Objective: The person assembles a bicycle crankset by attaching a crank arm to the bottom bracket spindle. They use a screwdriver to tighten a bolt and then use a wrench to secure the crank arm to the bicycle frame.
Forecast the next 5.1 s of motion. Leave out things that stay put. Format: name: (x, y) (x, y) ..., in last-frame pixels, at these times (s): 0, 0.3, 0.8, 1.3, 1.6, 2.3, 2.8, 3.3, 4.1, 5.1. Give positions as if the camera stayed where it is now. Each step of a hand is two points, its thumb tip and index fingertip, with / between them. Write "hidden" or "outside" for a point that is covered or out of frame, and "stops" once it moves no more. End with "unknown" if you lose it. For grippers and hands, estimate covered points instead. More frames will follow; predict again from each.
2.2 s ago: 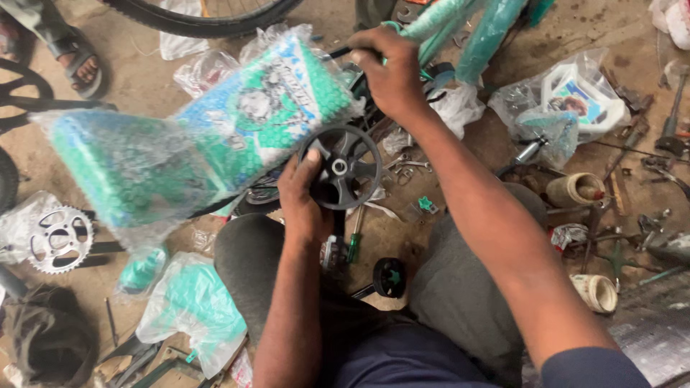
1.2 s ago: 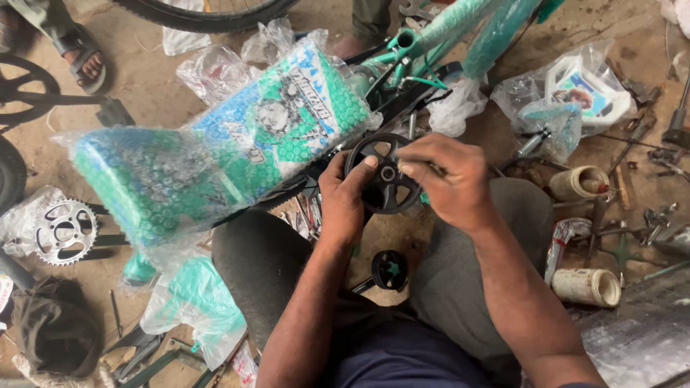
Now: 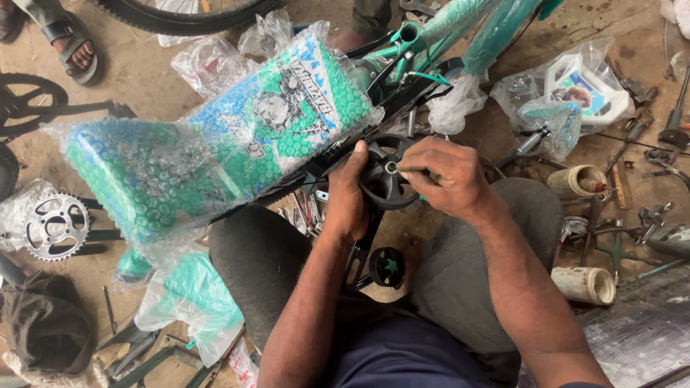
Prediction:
small dark metal tool: (416, 171) (421, 167) (421, 161) (420, 157) (418, 158) (419, 159) (414, 151) stops
left hand: (358, 142)/(381, 155) (364, 148)/(376, 151) (368, 151)/(380, 153) (370, 148)/(382, 149) (370, 148)/(381, 149) (354, 145)/(379, 166) (355, 142)/(377, 162) (369, 150)/(379, 158) (363, 142)/(384, 149) (362, 143)/(382, 150)
right hand: (402, 173)/(402, 167) (405, 167)/(407, 161) (405, 160)/(404, 150) (408, 158)/(407, 152) (404, 161)/(403, 155) (405, 162)/(405, 153) (400, 149)/(400, 145) (400, 155)/(396, 144) stops

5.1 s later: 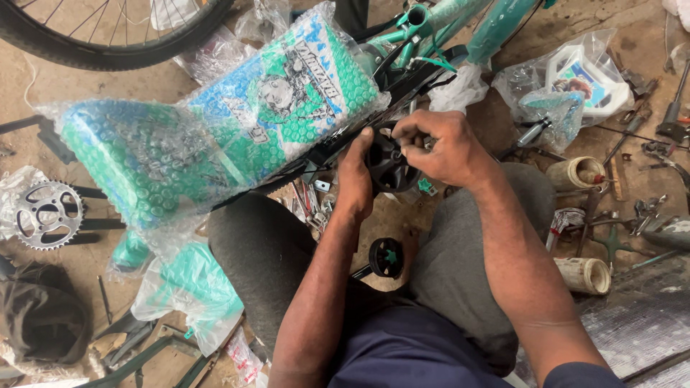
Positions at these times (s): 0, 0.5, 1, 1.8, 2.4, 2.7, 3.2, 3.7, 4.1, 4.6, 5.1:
small dark metal tool: (414, 141) (410, 148) (406, 147) (410, 149) (408, 152) (403, 152) (409, 154) (411, 128) hidden hidden hidden
left hand: (364, 132)/(384, 139) (370, 126)/(389, 138) (369, 127)/(388, 140) (370, 125)/(389, 142) (371, 124)/(392, 141) (371, 128)/(389, 144) (379, 129)/(392, 136) (372, 129)/(387, 139) (367, 129)/(385, 126) (388, 164)/(378, 138) (386, 162)/(385, 150)
right hand: (402, 143)/(396, 132) (398, 151)/(393, 144) (395, 153)/(390, 146) (401, 152)/(397, 150) (398, 154)/(393, 151) (396, 157)/(391, 148) (404, 159)/(393, 154) (405, 153)/(393, 144) (416, 130)/(408, 112) (411, 131)/(404, 121) (413, 137)/(413, 117)

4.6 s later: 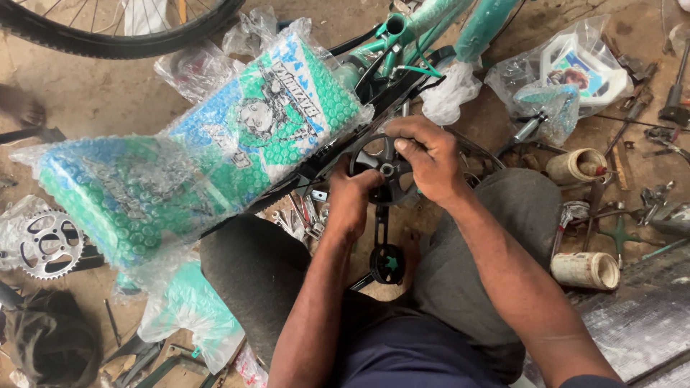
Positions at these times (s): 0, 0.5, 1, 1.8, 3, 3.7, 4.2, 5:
black training wheel with bracket: (387, 169) (386, 169) (399, 166) (386, 163) (380, 161) (367, 161) (373, 166) (373, 167)
left hand: (378, 176)/(367, 150) (377, 173)/(375, 160) (386, 173)/(384, 156) (376, 172)/(348, 155) (372, 170)/(353, 137) (359, 167)/(345, 147) (363, 174)/(347, 146) (367, 172)/(352, 143)
right hand: (399, 142)/(391, 132) (401, 147)/(401, 127) (410, 141)/(405, 130) (403, 139)/(400, 130) (403, 154)/(408, 138) (394, 155)/(396, 137) (373, 172)/(367, 169) (391, 162)/(385, 160)

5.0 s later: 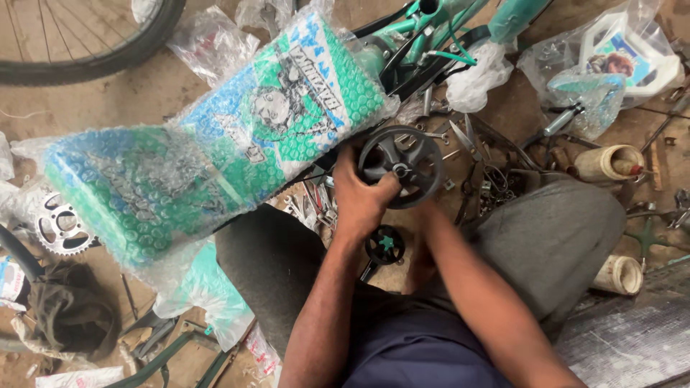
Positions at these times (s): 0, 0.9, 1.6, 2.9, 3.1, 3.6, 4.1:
black training wheel with bracket: (400, 168) (468, 205) (472, 206) (464, 208) (463, 206) (456, 211) (457, 211)
green-handled screwdriver: hidden (601, 218) (600, 225) (589, 222) (576, 237) (581, 206) (601, 214)
left hand: (393, 174)/(378, 140) (458, 206)/(460, 173) (458, 210)/(461, 173) (455, 209)/(455, 174) (453, 210)/(452, 172) (450, 213)/(444, 178) (451, 212)/(440, 180)
right hand: (415, 158)/(408, 155) (538, 221)/(539, 215) (530, 229)/(532, 215) (525, 223)/(531, 230) (520, 227)/(521, 231) (510, 225)/(535, 231) (506, 221)/(514, 203)

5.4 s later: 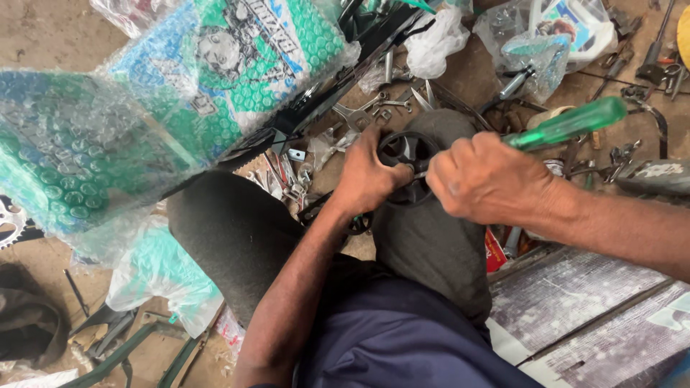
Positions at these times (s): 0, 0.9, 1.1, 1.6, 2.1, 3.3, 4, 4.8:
black training wheel with bracket: (408, 168) (409, 173) (413, 171) (414, 171) (407, 167) (376, 128) (360, 120) (358, 120)
green-handled screwdriver: (520, 141) (505, 142) (536, 119) (516, 120) (515, 147) (457, 162) (452, 202) (433, 201)
left hand: (404, 169)/(393, 132) (408, 175)/(403, 144) (405, 174)/(400, 142) (409, 170)/(399, 143) (406, 165)/(390, 141) (371, 142)/(335, 109) (351, 135)/(327, 110) (356, 134)/(321, 114)
right hand: (447, 169)/(474, 174) (436, 175)/(450, 174) (455, 168)/(471, 163) (455, 170)/(462, 164) (443, 168)/(459, 174) (412, 157)/(414, 145) (465, 244)/(461, 206) (463, 233)/(447, 206)

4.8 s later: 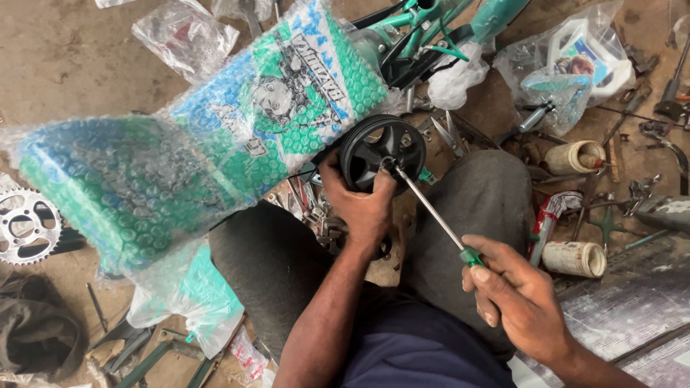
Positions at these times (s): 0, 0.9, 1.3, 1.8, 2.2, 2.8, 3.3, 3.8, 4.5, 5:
green-handled screwdriver: (453, 237) (456, 235) (457, 215) (447, 234) (425, 228) (445, 211) (438, 196) (425, 220) (430, 204) (425, 205)
left hand: (382, 170)/(349, 148) (393, 172)/(356, 144) (394, 167)/(361, 144) (382, 164)/(358, 146) (382, 165)/(354, 144) (383, 157)/(350, 132) (368, 155)/(351, 139) (376, 155)/(353, 136) (373, 157)/(354, 140) (372, 158)/(357, 140)
right hand: (483, 271)/(467, 242) (468, 274)/(464, 243) (483, 250)/(461, 209) (465, 263)/(463, 233) (438, 260)/(431, 237) (453, 244)/(450, 206) (453, 228)/(447, 193) (431, 254)/(436, 224) (451, 229)/(438, 203) (426, 242)/(434, 208)

